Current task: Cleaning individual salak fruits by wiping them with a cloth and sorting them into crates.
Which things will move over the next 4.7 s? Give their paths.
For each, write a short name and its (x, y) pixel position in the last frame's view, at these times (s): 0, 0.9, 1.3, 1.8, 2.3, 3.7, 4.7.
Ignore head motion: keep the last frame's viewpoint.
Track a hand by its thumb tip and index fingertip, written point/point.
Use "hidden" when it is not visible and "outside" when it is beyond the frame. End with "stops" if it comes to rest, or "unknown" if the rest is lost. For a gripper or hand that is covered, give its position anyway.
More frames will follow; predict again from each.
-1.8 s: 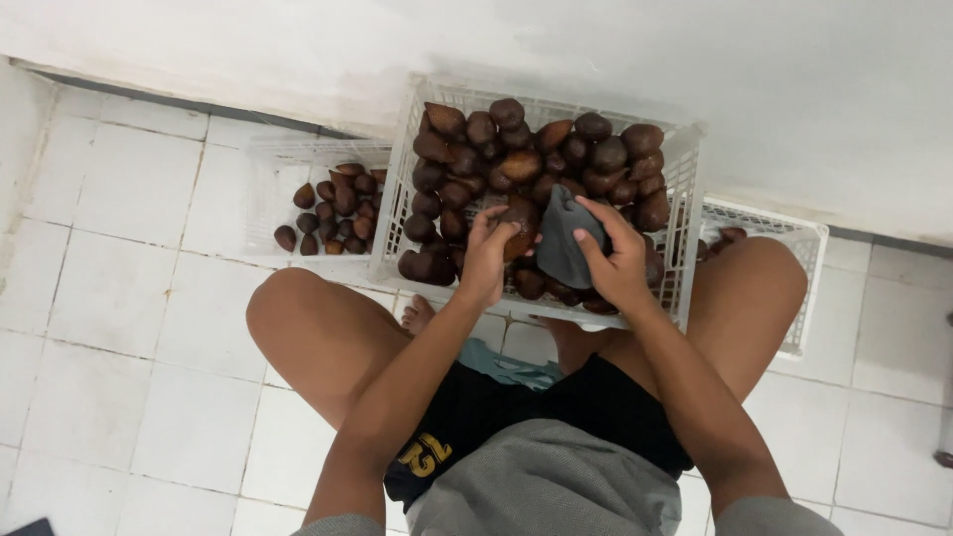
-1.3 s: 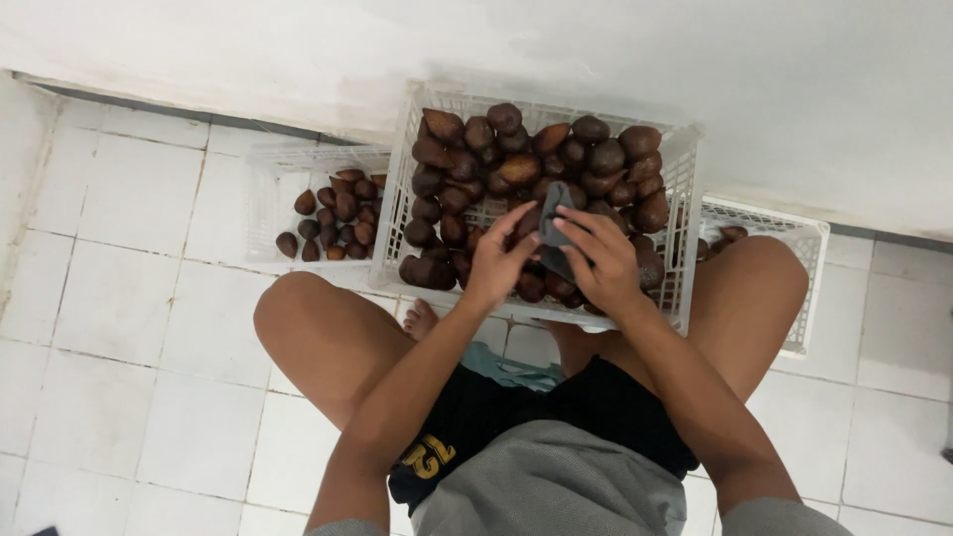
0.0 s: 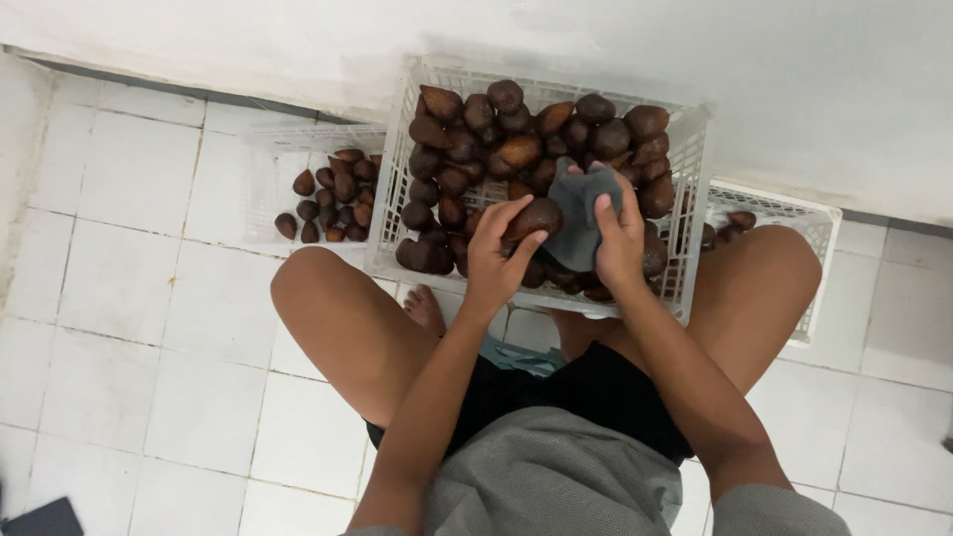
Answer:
brown salak fruit: (536, 220) (533, 225) (543, 222) (544, 223) (546, 234) (526, 242) (540, 235)
gray wiping cloth: (581, 213) (565, 215) (563, 233) (565, 234) (566, 235) (551, 204) (589, 213)
left hand: (540, 229)/(530, 196) (552, 243)/(529, 199) (539, 226)/(536, 201) (534, 224)/(527, 194) (527, 218)/(526, 212) (550, 251)/(542, 224) (540, 246)/(533, 213)
right hand: (595, 187)/(596, 158) (567, 212)/(567, 178) (575, 197)/(564, 183) (581, 194)/(569, 187) (580, 195)/(568, 190) (540, 232)/(546, 192) (592, 196)/(598, 173)

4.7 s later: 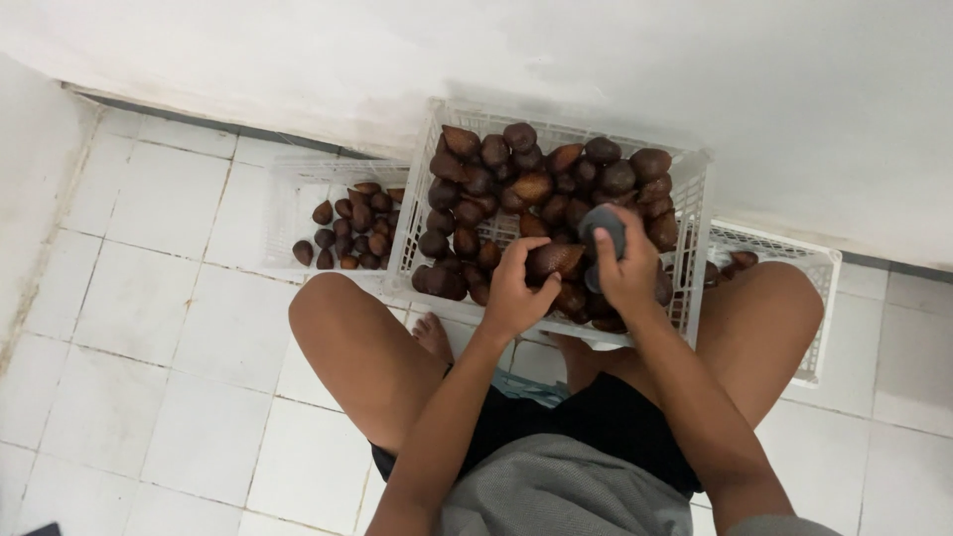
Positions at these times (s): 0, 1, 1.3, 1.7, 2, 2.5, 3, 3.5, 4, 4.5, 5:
brown salak fruit: (554, 262) (543, 251) (536, 247) (538, 256) (531, 261) (542, 254) (542, 250) (547, 255) (551, 261) (533, 239) (535, 237)
gray wiping cloth: (600, 243) (587, 241) (601, 243) (566, 248) (559, 247) (588, 236) (613, 226) (592, 231) (579, 245) (622, 231) (580, 238)
left hand: (554, 273)/(548, 241) (535, 256)/(532, 231) (519, 246)/(526, 226) (559, 261)/(546, 239) (542, 252)/(538, 244) (531, 230)/(550, 250) (530, 227)/(542, 249) (541, 239)/(546, 249) (571, 278)/(553, 243) (522, 228)/(528, 227) (540, 237)/(528, 235)
right hand: (603, 227)/(609, 206) (593, 230)/(600, 199) (616, 224)/(621, 198) (565, 256)/(566, 215) (550, 273)/(552, 221) (585, 240)/(616, 192) (618, 220)/(643, 191) (588, 236)/(609, 205) (577, 242)/(583, 220) (634, 236)/(658, 207) (588, 234)/(598, 207)

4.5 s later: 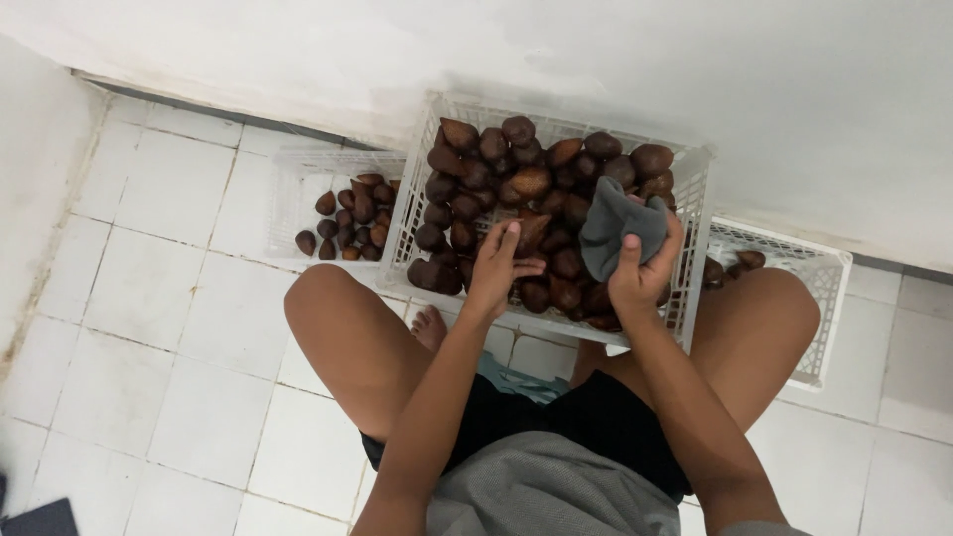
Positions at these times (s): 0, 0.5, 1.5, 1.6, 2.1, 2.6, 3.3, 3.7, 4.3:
brown salak fruit: (529, 234) (531, 232) (531, 242) (531, 243) (537, 246) (544, 250) stops
gray wiping cloth: (616, 228) (575, 234) (579, 233) (580, 233) (536, 247) (592, 233) (584, 238) (589, 230) (588, 230)
left hand: (517, 223)/(524, 222) (535, 232)/(524, 230) (521, 226)/(543, 245) (517, 224)/(541, 254) (519, 225)/(538, 252) (555, 250)/(545, 248) (548, 248)/(543, 238) (559, 257)/(545, 231) (557, 257)/(540, 236)
right hand: (629, 233)/(654, 204) (584, 230)/(595, 202) (591, 232)/(603, 229) (592, 231)/(605, 228) (537, 273)/(534, 261) (602, 232)/(614, 211) (590, 273)/(598, 229) (593, 218)/(600, 208) (610, 218)/(615, 203)

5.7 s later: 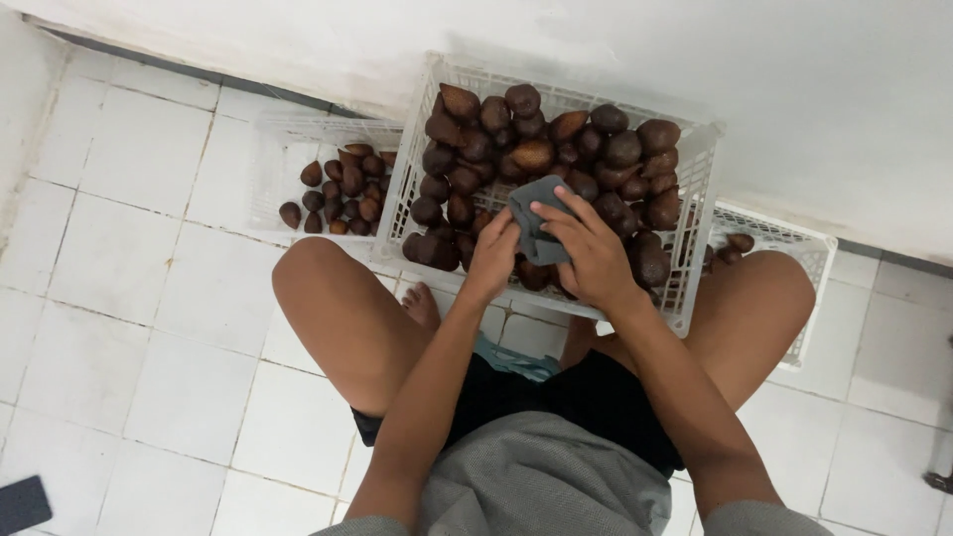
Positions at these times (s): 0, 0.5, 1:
gray wiping cloth: (541, 217) (584, 211) (574, 206)
left hand: (522, 217)/(534, 197) (533, 219)/(514, 195) (523, 213)/(525, 191)
right hand: (563, 232)/(538, 222) (605, 205)/(605, 191) (588, 191)/(589, 174)

